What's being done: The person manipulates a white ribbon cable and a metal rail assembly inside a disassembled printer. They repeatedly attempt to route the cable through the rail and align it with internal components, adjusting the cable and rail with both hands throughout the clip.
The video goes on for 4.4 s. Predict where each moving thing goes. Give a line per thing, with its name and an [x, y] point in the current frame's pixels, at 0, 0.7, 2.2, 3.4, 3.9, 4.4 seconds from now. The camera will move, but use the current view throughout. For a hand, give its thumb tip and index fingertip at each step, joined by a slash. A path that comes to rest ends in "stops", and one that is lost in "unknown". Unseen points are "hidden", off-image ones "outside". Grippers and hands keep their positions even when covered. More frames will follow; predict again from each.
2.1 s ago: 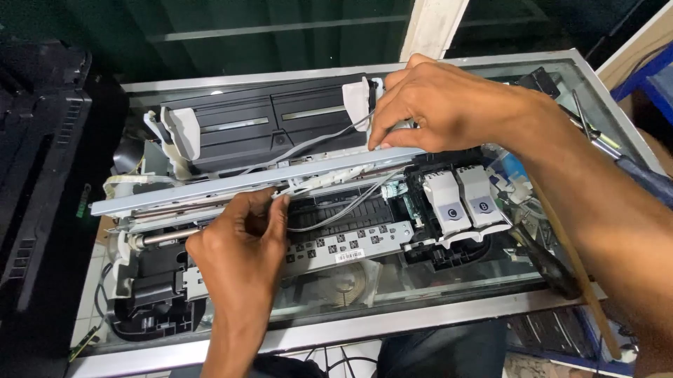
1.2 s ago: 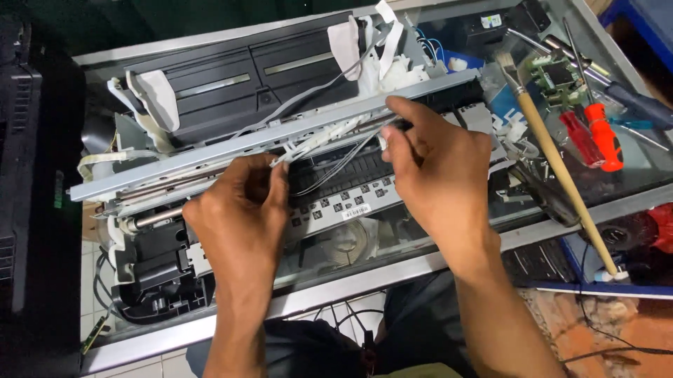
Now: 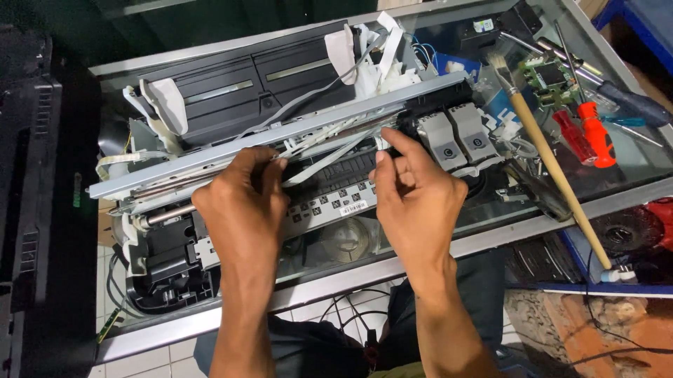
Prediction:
left hand: [276, 159]/[274, 151] [269, 160]/[276, 154] [279, 157]/[267, 156] [270, 163]/[269, 160] stops
right hand: [379, 155]/[383, 134] [408, 123]/[386, 115] [368, 101]/[375, 110] [373, 107]/[375, 106] [369, 118]/[368, 117] [359, 96]/[389, 114]

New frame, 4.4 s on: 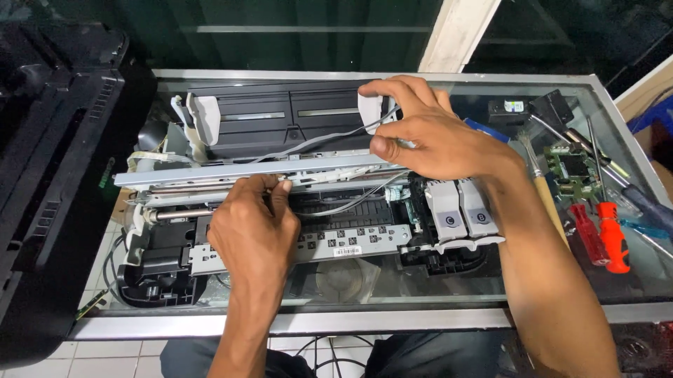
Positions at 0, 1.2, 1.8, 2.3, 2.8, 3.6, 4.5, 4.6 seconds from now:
white ribbon cable with plastic guide: [339, 175] [337, 176] [336, 175] [338, 171] [332, 170] [333, 175] [318, 179] [317, 180]
right hand: [372, 148]/[400, 170] [383, 142]/[384, 156] [378, 144]/[389, 152] unknown

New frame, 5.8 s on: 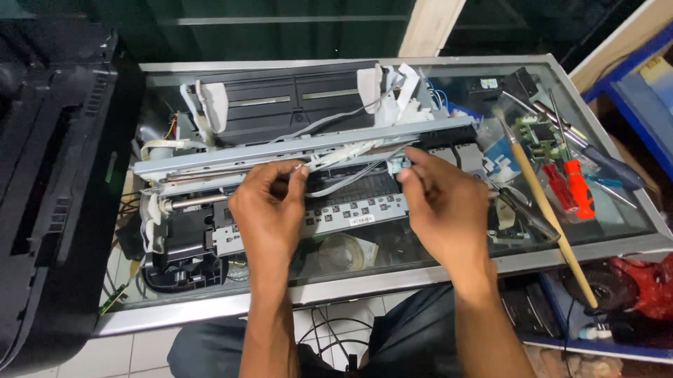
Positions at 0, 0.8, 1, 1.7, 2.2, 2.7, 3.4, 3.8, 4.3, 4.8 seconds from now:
left hand: [301, 170]/[301, 167] [300, 174]/[300, 173] [296, 169]/[294, 169] [295, 164]/[289, 172] [301, 173]/[301, 164] [312, 192]/[317, 194] [303, 191]/[308, 189] [297, 176]/[297, 173] [294, 172]/[295, 170] [296, 167]/[292, 173]
right hand: [405, 171]/[403, 159] [381, 169]/[381, 147] [380, 171]/[381, 148] [380, 169]/[381, 149] [371, 186]/[386, 147] [374, 188]/[386, 151] [377, 181]/[389, 145] [373, 181]/[382, 146] stops

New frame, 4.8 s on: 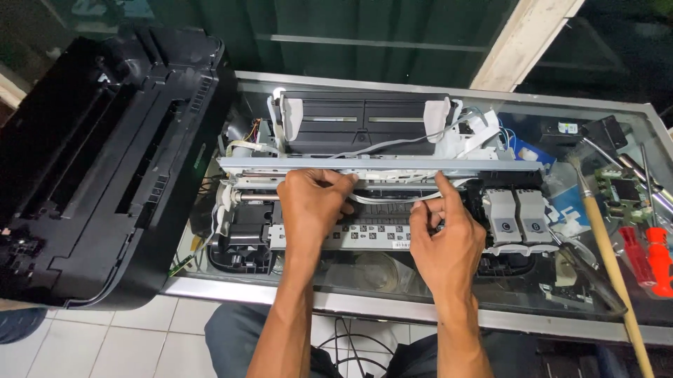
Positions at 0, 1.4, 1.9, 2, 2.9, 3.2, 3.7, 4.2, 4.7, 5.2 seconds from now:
white ribbon cable with plastic guide: [397, 176] [398, 175] [400, 175] [399, 175] [403, 179] [398, 178] [382, 186] stops
left hand: [354, 182]/[350, 186] [351, 178]/[353, 184] [354, 177]/[354, 183] [353, 177]/[353, 182] [358, 198]/[359, 199] stops
right hand: [424, 207]/[438, 177] [421, 207]/[437, 177] [422, 208]/[443, 175] [423, 208]/[443, 175] [426, 209]/[436, 178] [427, 205]/[432, 177] [394, 188]/[389, 183] [395, 186]/[394, 183] stops

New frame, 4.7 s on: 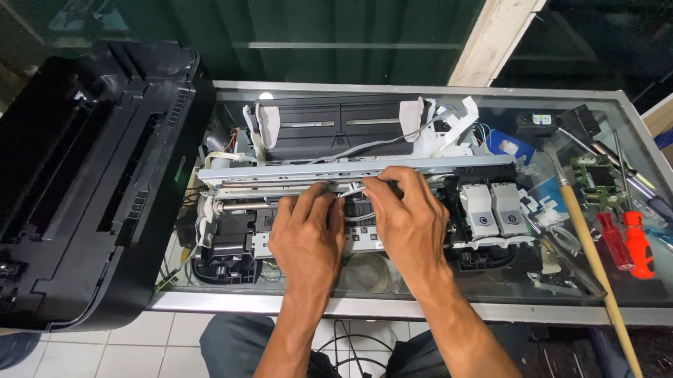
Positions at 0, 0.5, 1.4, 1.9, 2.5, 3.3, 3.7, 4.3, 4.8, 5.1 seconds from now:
white ribbon cable with plastic guide: [359, 189] [356, 189] [354, 188] [347, 180] [379, 180] [383, 182] [376, 177] stops
left hand: [336, 197]/[334, 199] [334, 198]/[331, 198] [334, 198]/[331, 196] [325, 193]/[323, 191] [338, 198]/[335, 198] [338, 199]/[330, 201] [334, 188]/[329, 188] [332, 182]/[317, 185] [323, 209]/[320, 212] [283, 310]/[286, 311]
right hand: [371, 188]/[366, 185] [369, 184]/[367, 183] [367, 186]/[364, 186] [360, 178]/[358, 182] [417, 171]/[407, 161] [442, 163]/[439, 140] [416, 164]/[415, 156] [413, 169]/[419, 158] [414, 169]/[421, 160] [417, 172]/[423, 163]

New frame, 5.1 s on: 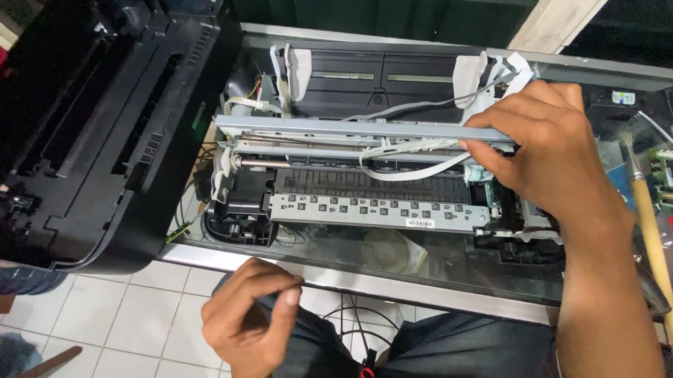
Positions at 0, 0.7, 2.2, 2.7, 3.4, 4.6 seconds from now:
left hand: [297, 284]/[300, 285] [337, 190]/[325, 146] [370, 159]/[359, 153] [366, 158]/[366, 150] [373, 154]/[371, 155] [375, 146]/[367, 162]
right hand: [465, 145]/[475, 135] [466, 153]/[469, 133] [459, 138]/[465, 119] [457, 138]/[466, 125] [459, 148]/[462, 124] [440, 139]/[470, 121]

